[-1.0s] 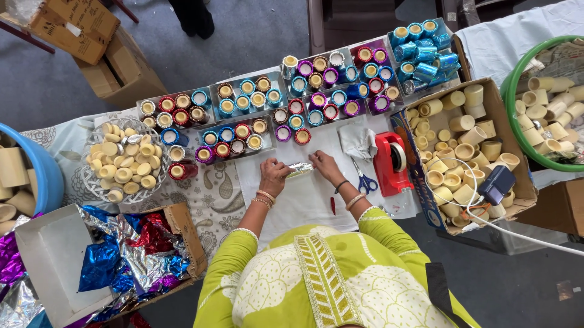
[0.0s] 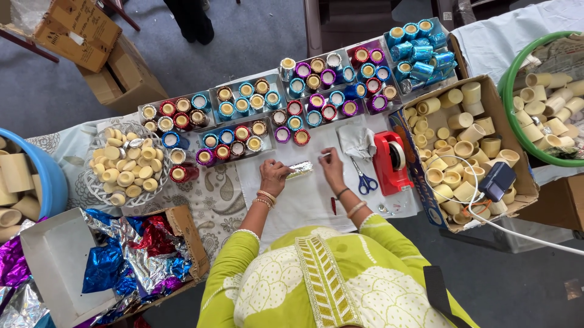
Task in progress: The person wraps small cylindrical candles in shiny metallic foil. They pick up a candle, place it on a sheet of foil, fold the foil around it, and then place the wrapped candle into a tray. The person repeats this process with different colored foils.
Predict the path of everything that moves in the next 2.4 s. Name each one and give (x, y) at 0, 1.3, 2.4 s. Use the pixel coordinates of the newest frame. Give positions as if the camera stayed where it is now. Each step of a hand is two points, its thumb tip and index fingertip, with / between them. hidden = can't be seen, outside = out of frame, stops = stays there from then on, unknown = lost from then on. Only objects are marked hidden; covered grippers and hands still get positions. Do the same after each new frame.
right hand: (319, 157)/(322, 153) (410, 184)/(412, 183) (339, 190)/(341, 188)

